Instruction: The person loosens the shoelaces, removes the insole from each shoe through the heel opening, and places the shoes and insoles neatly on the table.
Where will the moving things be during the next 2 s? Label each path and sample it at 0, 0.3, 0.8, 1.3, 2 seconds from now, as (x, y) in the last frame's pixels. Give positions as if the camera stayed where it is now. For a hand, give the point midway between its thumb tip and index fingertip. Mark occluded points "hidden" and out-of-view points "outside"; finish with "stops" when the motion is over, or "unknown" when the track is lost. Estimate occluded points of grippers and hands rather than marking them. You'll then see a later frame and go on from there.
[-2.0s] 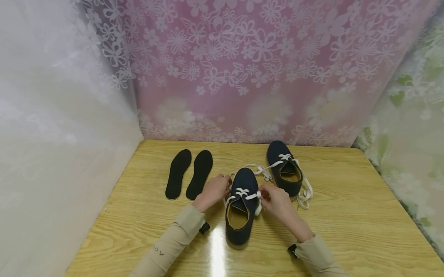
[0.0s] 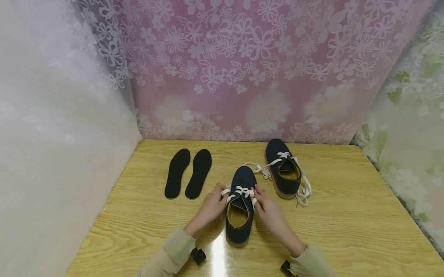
navy sneaker with white laces: (240, 205) (240, 205) (240, 206) (248, 190) (315, 174)
left hand: (233, 192) (234, 193) (235, 196) (243, 184) (305, 171)
right hand: (258, 194) (255, 196) (253, 194) (262, 180) (327, 163)

